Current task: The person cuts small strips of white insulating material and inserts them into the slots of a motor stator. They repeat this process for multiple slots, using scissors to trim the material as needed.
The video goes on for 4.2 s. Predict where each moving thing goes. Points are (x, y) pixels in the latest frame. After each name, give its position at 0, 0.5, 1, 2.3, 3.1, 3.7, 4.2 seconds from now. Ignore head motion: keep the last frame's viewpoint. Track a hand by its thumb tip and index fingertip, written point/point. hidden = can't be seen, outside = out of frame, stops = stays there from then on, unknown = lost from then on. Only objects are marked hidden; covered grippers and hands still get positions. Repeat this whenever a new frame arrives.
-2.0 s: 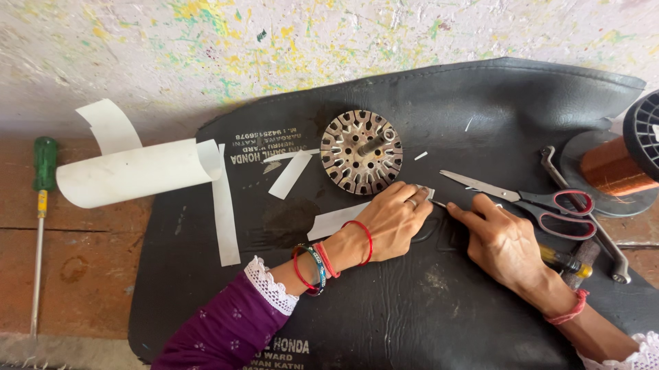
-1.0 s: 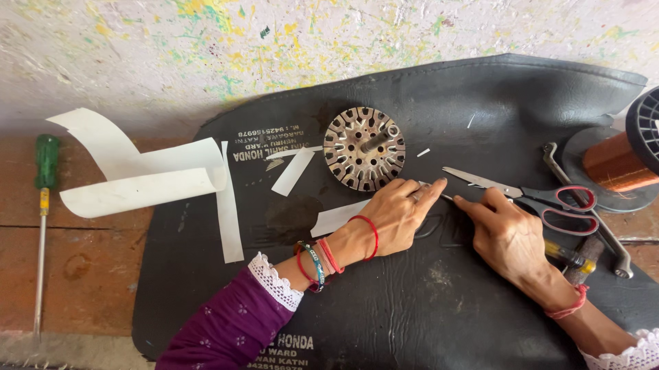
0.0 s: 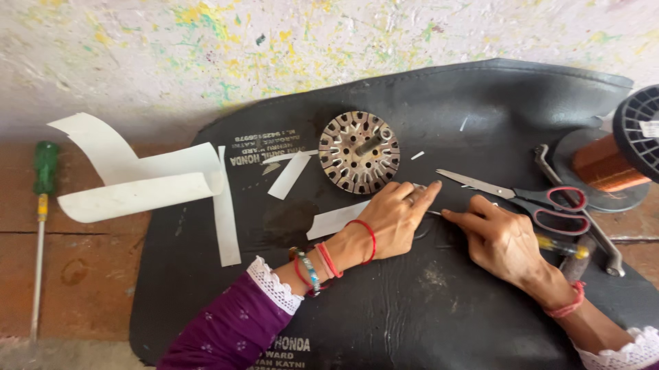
left hand: (409, 221)/(432, 178) (404, 198)/(427, 172) (402, 194)/(427, 160) (409, 173)/(417, 178) (411, 181)/(415, 173) stops
right hand: (470, 227)/(448, 209) (462, 203)/(461, 195) (422, 197)/(417, 179) (434, 181)/(436, 180) (425, 183)/(419, 175) stops

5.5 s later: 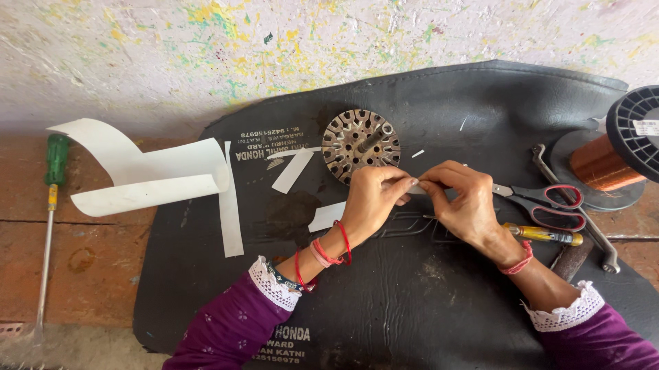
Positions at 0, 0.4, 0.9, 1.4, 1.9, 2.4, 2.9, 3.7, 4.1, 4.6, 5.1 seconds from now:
small yellow-handled screwdriver: (535, 233) (535, 233) (535, 233) (535, 233) (535, 233) (535, 233) (552, 244) (519, 233) (518, 232) (525, 227) (520, 224)
left hand: (414, 180)/(413, 180) (411, 182)/(412, 183) (410, 183)/(409, 183) (408, 179)/(409, 182) (411, 191)/(406, 189) (409, 207)/(413, 199) (404, 201)/(411, 196) (404, 205)/(408, 203) (406, 207)/(415, 199) (410, 211)/(419, 200) (410, 213)/(412, 202)
right hand: (427, 181)/(423, 177) (425, 183)/(422, 179) (422, 183)/(420, 179) (423, 181)/(420, 177) (428, 179)/(428, 176) (449, 183)/(456, 165) (442, 220)/(443, 210) (440, 202)/(442, 195) stops

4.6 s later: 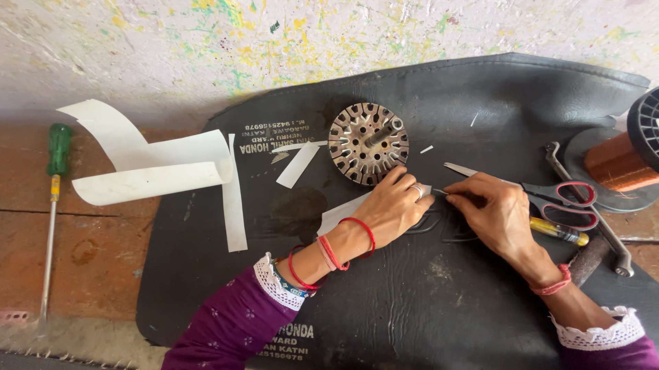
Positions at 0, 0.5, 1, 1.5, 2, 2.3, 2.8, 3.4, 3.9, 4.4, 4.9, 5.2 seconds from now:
small yellow-handled screwdriver: (545, 226) (538, 223) (542, 219) (539, 210) (544, 208) (554, 229) (558, 235) (551, 218) (558, 212) (560, 207) (553, 210) (550, 211)
left hand: (418, 208)/(427, 197) (417, 210)/(420, 199) (417, 212)/(422, 194) (418, 214)/(415, 205) (419, 217)/(415, 207) (417, 217)/(421, 205) (413, 214)/(431, 186) (415, 213)/(427, 188) (416, 212)/(427, 192) (414, 213)/(428, 189) (413, 210)/(419, 201) (415, 213)/(424, 199)
right hand: (451, 197)/(450, 188) (448, 200)/(448, 191) (448, 200)/(448, 192) (445, 201)/(446, 195) (444, 196)/(446, 193) (448, 194)/(450, 188) (446, 201)/(447, 196) (445, 204)/(444, 199) (446, 208)/(444, 206) (444, 214)/(441, 208) (443, 201)/(443, 195) (445, 198)/(444, 194)

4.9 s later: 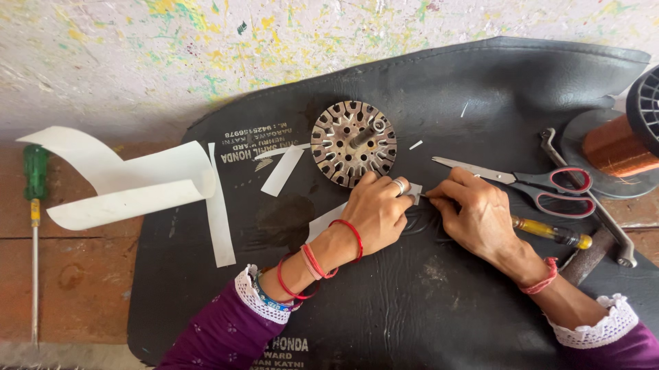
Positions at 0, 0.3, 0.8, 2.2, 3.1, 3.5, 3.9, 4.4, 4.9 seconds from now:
small yellow-handled screwdriver: (540, 228) (535, 228) (539, 245) (561, 238) (536, 240) (529, 248) (526, 242) (548, 270) (548, 270)
left hand: (402, 211)/(409, 202) (405, 215)/(413, 199) (401, 215)/(417, 179) (406, 206)/(426, 166) (418, 214)/(426, 170) (417, 212)/(426, 169) (409, 207)/(424, 170) (402, 194)/(413, 161) (388, 187)/(402, 149)
right hand: (434, 200)/(434, 194) (436, 197)/(434, 192) (438, 197)/(438, 193) (435, 212)/(433, 208) (441, 197)/(438, 194) (436, 196)/(436, 191) (433, 210)/(425, 205) (448, 203)/(439, 192) (414, 207)/(415, 178)

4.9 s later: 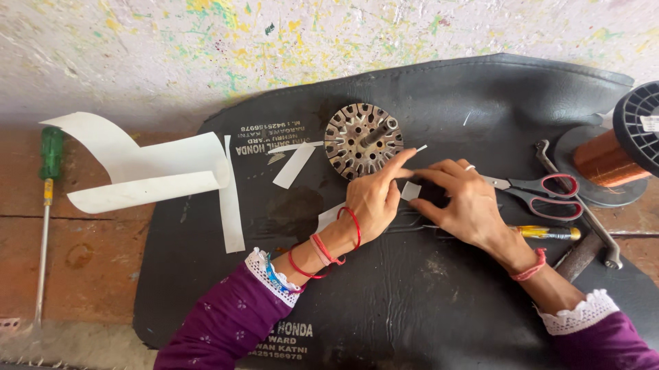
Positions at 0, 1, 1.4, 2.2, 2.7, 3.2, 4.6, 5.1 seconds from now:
small yellow-handled screwdriver: (534, 231) (534, 231) (553, 229) (523, 221) (522, 209) (527, 199) (515, 198) (514, 193)
left hand: (394, 183)/(409, 147) (422, 210)/(424, 194) (419, 199)/(412, 191) (407, 205)/(412, 195) (411, 207)/(419, 193) (412, 208)/(413, 198) (412, 206)/(420, 193) (410, 209)/(422, 192)
right hand: (417, 203)/(419, 176) (442, 238)/(445, 218) (455, 187)/(454, 179) (444, 188)/(441, 179) (442, 188)/(438, 182) (446, 195)/(440, 191) (443, 191)/(440, 182) (445, 189)/(441, 180)

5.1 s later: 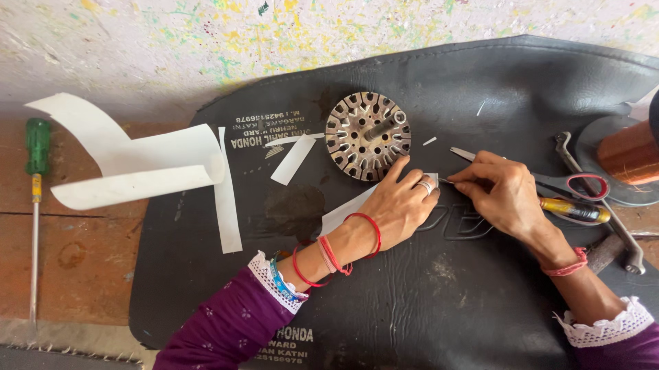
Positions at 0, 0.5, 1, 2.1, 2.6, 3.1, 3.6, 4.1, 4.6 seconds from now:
wide white insulating paper strip: (344, 212) (344, 212) (336, 216) (333, 218) (332, 218) (333, 219) (333, 220) (340, 216) (334, 224)
small yellow-handled screwdriver: (557, 207) (560, 205) (554, 244) (547, 243) (546, 243) (547, 238) (548, 232) stops
left hand: (420, 207)/(433, 189) (421, 206)/(430, 193) (414, 190)/(435, 168) (428, 206)/(426, 195) (426, 202)/(427, 196) (421, 204)/(421, 200) (420, 201)/(413, 204) (419, 194)/(415, 190) (423, 194)/(423, 169)
right hand: (459, 186)/(454, 177) (457, 178)/(452, 174) (453, 191)/(448, 164) (444, 197)/(449, 193) (443, 200)/(446, 194) (435, 211)/(433, 196) (432, 206)/(437, 199) (429, 193)/(435, 190) (446, 187)/(451, 180)

